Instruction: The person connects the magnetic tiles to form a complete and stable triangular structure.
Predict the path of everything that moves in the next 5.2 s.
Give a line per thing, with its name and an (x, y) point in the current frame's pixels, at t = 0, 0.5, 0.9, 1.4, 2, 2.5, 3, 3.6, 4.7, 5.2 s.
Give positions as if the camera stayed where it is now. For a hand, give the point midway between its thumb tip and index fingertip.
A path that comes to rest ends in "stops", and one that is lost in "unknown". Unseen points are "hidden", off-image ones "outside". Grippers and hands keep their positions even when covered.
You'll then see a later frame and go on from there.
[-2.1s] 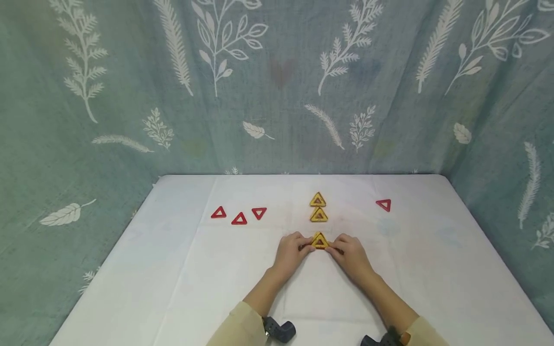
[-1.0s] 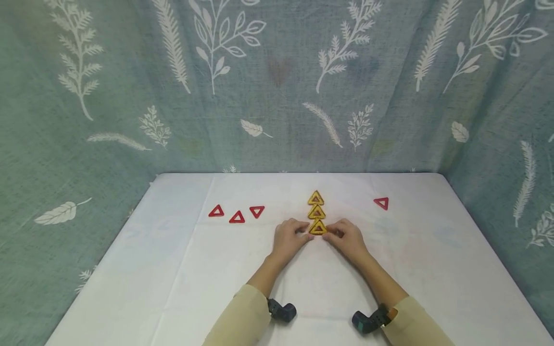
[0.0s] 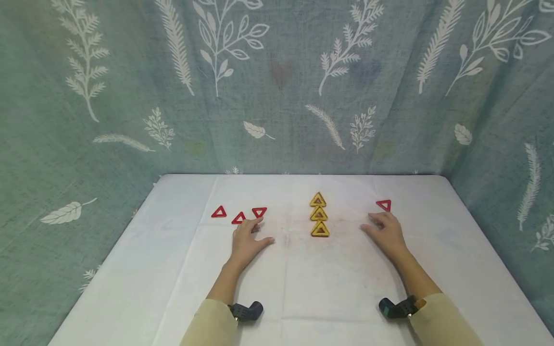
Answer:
red triangular magnetic tile: (219, 212) (219, 212) (219, 212) (218, 213) (219, 213) (215, 218) (212, 226) (215, 235) (238, 251) (251, 254)
red triangular magnetic tile: (384, 205) (384, 205) (384, 205) (383, 205) (383, 207) (381, 211) (381, 217) (377, 226) (366, 244) (355, 252)
left hand: (258, 228) (225, 223) (206, 215) (207, 212) (212, 209) (209, 214) (206, 223) (209, 231) (233, 248) (246, 252)
right hand: (354, 220) (367, 214) (377, 207) (375, 203) (374, 206) (373, 209) (371, 215) (368, 222) (355, 243) (345, 251)

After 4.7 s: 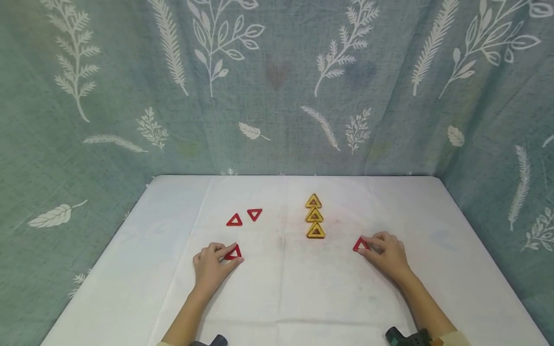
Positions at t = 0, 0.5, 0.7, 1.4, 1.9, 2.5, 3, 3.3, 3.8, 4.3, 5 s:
red triangular magnetic tile: (234, 253) (246, 256) (254, 258) (269, 263) (283, 266) (300, 268) (307, 267) stops
red triangular magnetic tile: (361, 245) (351, 254) (348, 255) (338, 263) (329, 268) (323, 268) stops
left hand: (228, 250) (241, 254) (249, 257) (264, 261) (278, 265) (296, 267) (303, 267) (303, 267) (305, 268) (300, 266) (264, 248)
right hand: (351, 244) (341, 252) (339, 254) (327, 262) (319, 266) (313, 267) stops

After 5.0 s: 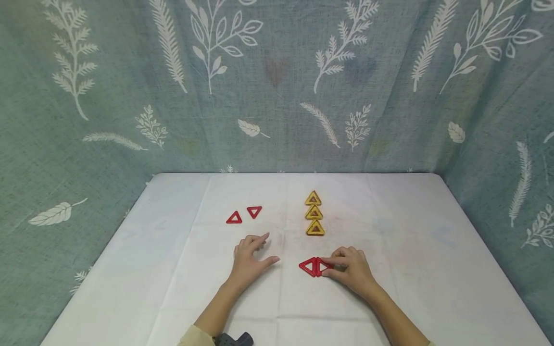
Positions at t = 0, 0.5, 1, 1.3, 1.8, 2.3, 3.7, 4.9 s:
red triangular magnetic tile: (235, 218) (235, 218) (235, 218) (235, 218) (234, 219) (238, 227) (256, 251) (281, 264)
left hand: (264, 245) (235, 238) (222, 226) (222, 218) (229, 217) (232, 226) (250, 250) (274, 261)

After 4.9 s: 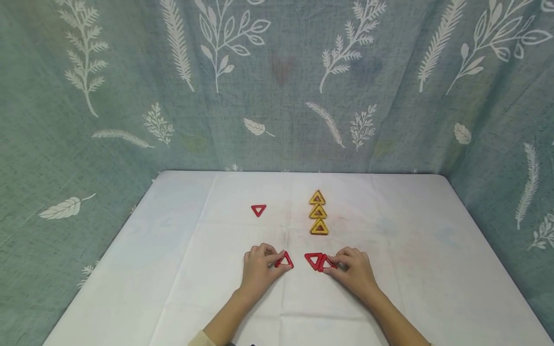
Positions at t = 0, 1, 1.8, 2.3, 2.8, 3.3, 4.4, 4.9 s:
red triangular magnetic tile: (285, 261) (301, 265) (303, 264) (303, 265) (303, 265) (303, 265) (304, 269) (305, 274)
left hand: (278, 259) (294, 262) (296, 262) (283, 244) (266, 234) (249, 221) (247, 207) (251, 215)

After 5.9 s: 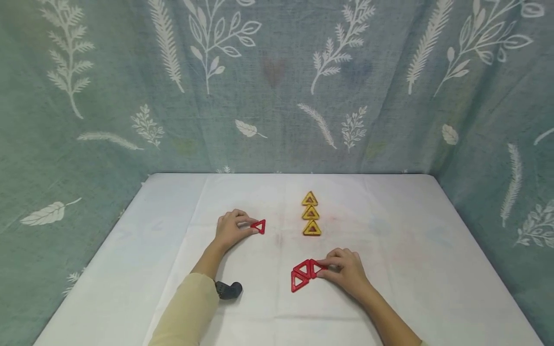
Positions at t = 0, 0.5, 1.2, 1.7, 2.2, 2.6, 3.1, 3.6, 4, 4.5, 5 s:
red triangular magnetic tile: (298, 281) (297, 282) (297, 283) (298, 282) (298, 283) (298, 283) (300, 283) (302, 284) (305, 284) (309, 283) (311, 281)
red triangular magnetic tile: (259, 227) (266, 235) (283, 249) (290, 255) (295, 260) (296, 260) stops
left hand: (247, 226) (252, 234) (270, 246) (278, 251) (282, 253) (284, 256) (282, 258) (281, 260) (283, 262) stops

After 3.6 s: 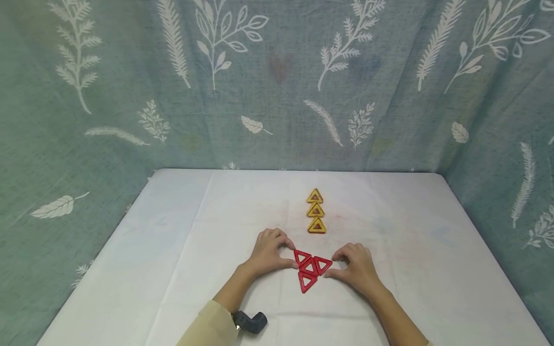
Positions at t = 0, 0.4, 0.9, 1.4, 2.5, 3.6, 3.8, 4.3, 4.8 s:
red triangular magnetic tile: (302, 258) (303, 258) (304, 257) (304, 257) (306, 257) (310, 261) (312, 260) (313, 261) (317, 263)
left hand: (285, 257) (287, 259) (289, 258) (290, 258) (293, 257) (296, 263) (297, 263) (296, 260) (295, 268)

